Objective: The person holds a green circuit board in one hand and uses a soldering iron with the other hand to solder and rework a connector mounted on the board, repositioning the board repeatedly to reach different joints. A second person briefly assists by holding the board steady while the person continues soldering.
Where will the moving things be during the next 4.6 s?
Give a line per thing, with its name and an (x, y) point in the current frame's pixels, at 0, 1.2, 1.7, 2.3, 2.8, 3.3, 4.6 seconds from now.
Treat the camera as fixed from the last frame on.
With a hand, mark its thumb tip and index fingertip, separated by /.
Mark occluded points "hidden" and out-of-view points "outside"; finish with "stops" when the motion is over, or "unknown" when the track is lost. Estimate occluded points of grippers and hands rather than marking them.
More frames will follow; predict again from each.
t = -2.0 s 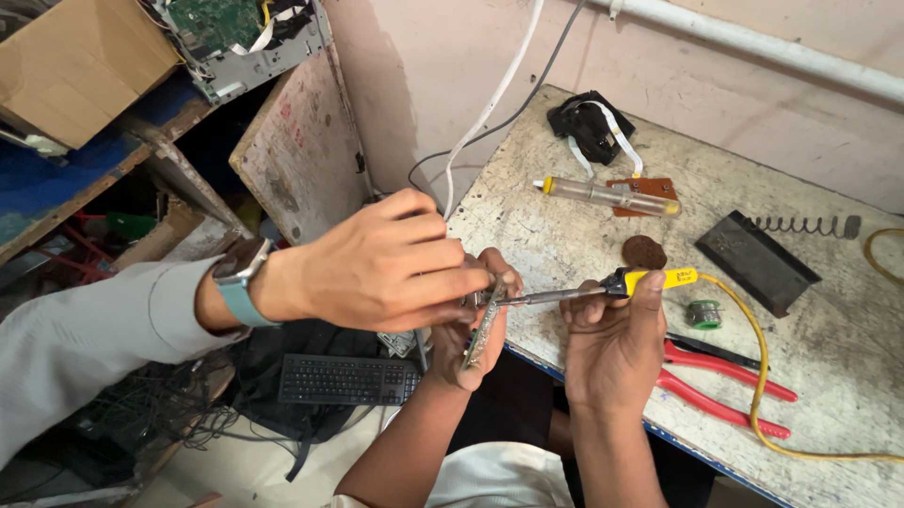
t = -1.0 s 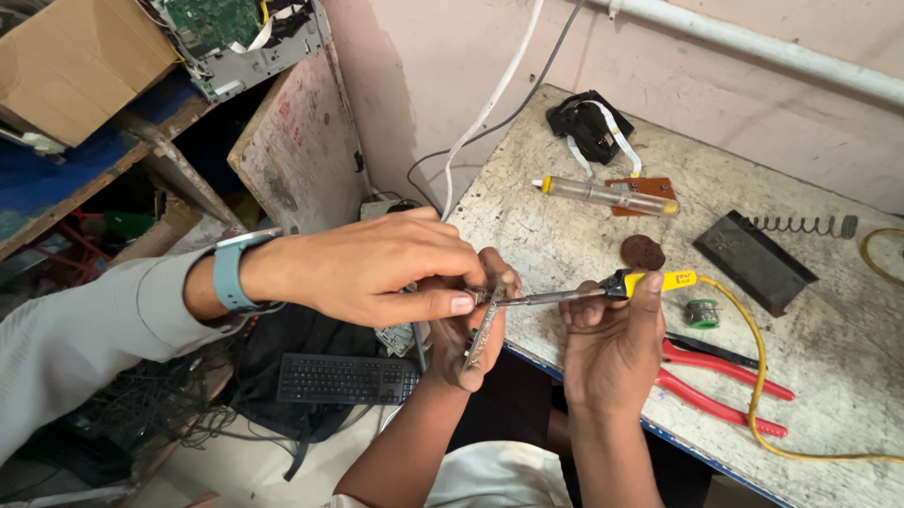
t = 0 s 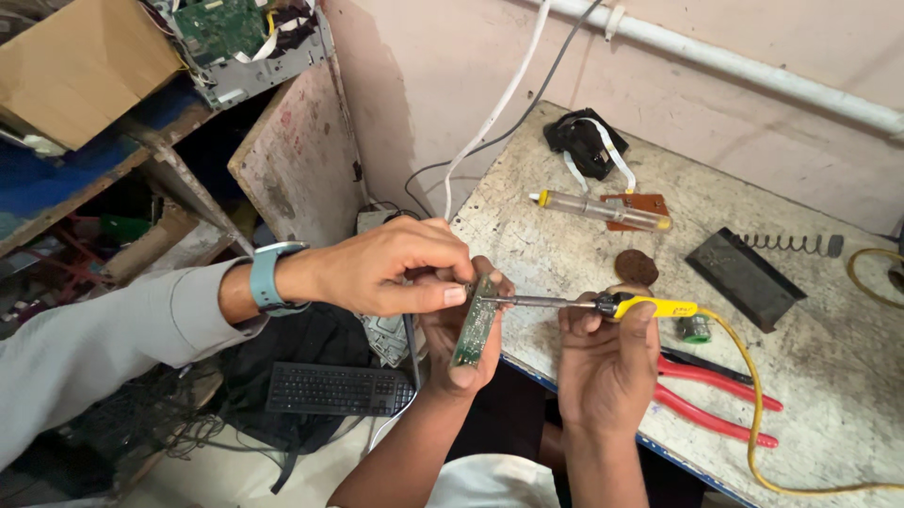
green circuit board: (476, 323) (475, 322) (482, 327) (511, 394) (583, 414) (618, 416) (649, 433)
yellow soldering iron: (607, 305) (600, 301) (611, 307) (636, 332) (750, 394) (844, 440) (835, 416)
small metal connector: hidden (456, 289) (470, 298) (511, 369) (585, 392) (619, 398) hidden
left hand: (463, 381)/(457, 282) (461, 379)/(460, 271) (477, 377)/(464, 278) (504, 472)/(483, 318) (577, 495)/(597, 362) (608, 495)/(624, 382) (681, 501)/(665, 443)
right hand: (652, 308)/(618, 304) (637, 301)/(609, 293) (651, 307)/(622, 300) (682, 335)/(638, 314) (820, 416)/(751, 389) outside/(855, 450) (804, 472)/(851, 461)

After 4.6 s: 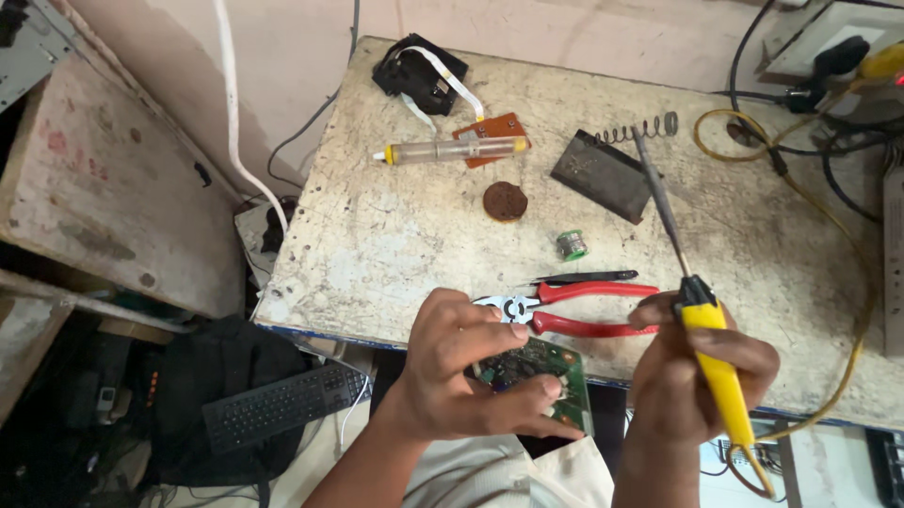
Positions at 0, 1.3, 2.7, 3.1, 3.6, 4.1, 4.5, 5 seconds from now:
green circuit board: (540, 384) (533, 364) (514, 351) (501, 341) (503, 329) (504, 323) (533, 321) (544, 331)
yellow soldering iron: (696, 299) (652, 313) (625, 293) (604, 291) (606, 268) (605, 264) (640, 240) (647, 242)
small metal connector: hidden (516, 360) (479, 336) (461, 310) (457, 294) (422, 253) (416, 242) (409, 231)
left hand: (584, 434)/(550, 396) (527, 370)/(506, 332) (468, 346)/(472, 312) (451, 319)/(461, 294) (445, 302)/(455, 280) (416, 258)/(413, 247) (402, 226)/(393, 217) (398, 230)/(386, 209)
right hand: (681, 364)/(716, 334) (575, 372)/(694, 348) (554, 333)/(661, 325) (540, 326)/(642, 319) (562, 304)/(636, 294) (563, 301)/(634, 290) (602, 280)/(670, 261) (612, 287)/(677, 258)

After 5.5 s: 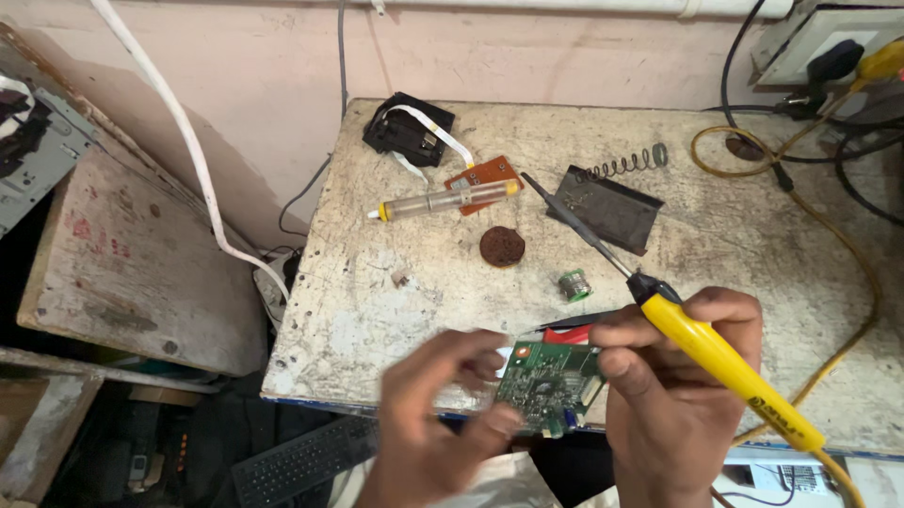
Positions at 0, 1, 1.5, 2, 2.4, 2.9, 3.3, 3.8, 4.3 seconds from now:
green circuit board: (548, 387) (565, 390) (413, 307) (423, 313) (463, 324) (596, 324) (587, 304) stops
yellow soldering iron: (651, 294) (676, 306) (673, 300) (548, 297) (732, 293) (763, 316) (708, 287) stops
black tweezers: (576, 320) (576, 320) (576, 320) (610, 317) (640, 313) (658, 353) (615, 337) stops
left hand: (510, 399)/(500, 346) (561, 400)/(570, 380) (434, 308)/(417, 300) (413, 352)/(428, 295) (504, 369)/(454, 272) (645, 391)/(613, 265) (599, 335)/(598, 272) (612, 340)/(598, 275) (618, 342)/(596, 270)
right hand: (612, 350)/(683, 322) (638, 360)/(719, 350) (638, 322)/(653, 335) (556, 353)/(542, 324) (657, 334)/(744, 337) (684, 344)/(773, 363) (650, 331)/(726, 327) (641, 324)/(721, 320) (642, 325)/(717, 320)

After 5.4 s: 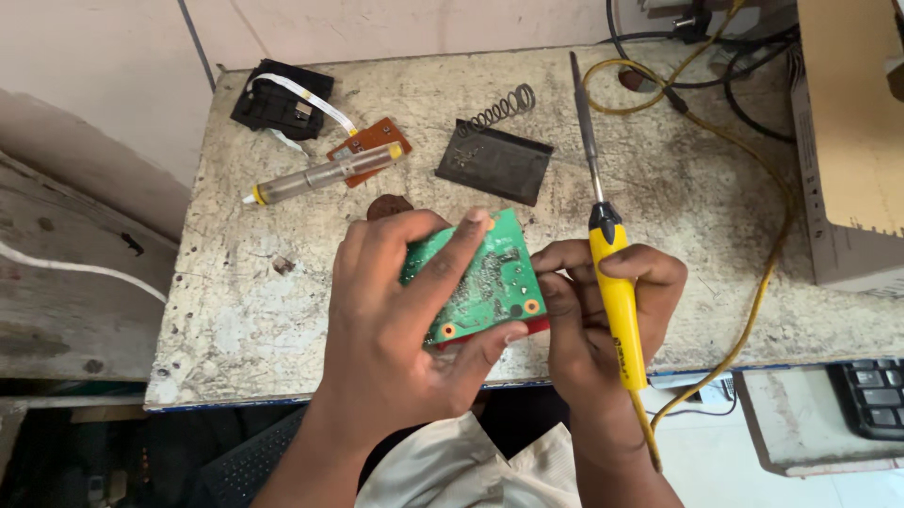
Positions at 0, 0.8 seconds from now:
green circuit board: (477, 278) (505, 243)
yellow soldering iron: (606, 227) (670, 223)
left hand: (524, 334)/(477, 223) (540, 299)/(511, 184)
right hand: (553, 280)/(614, 262) (654, 278)/(669, 256)

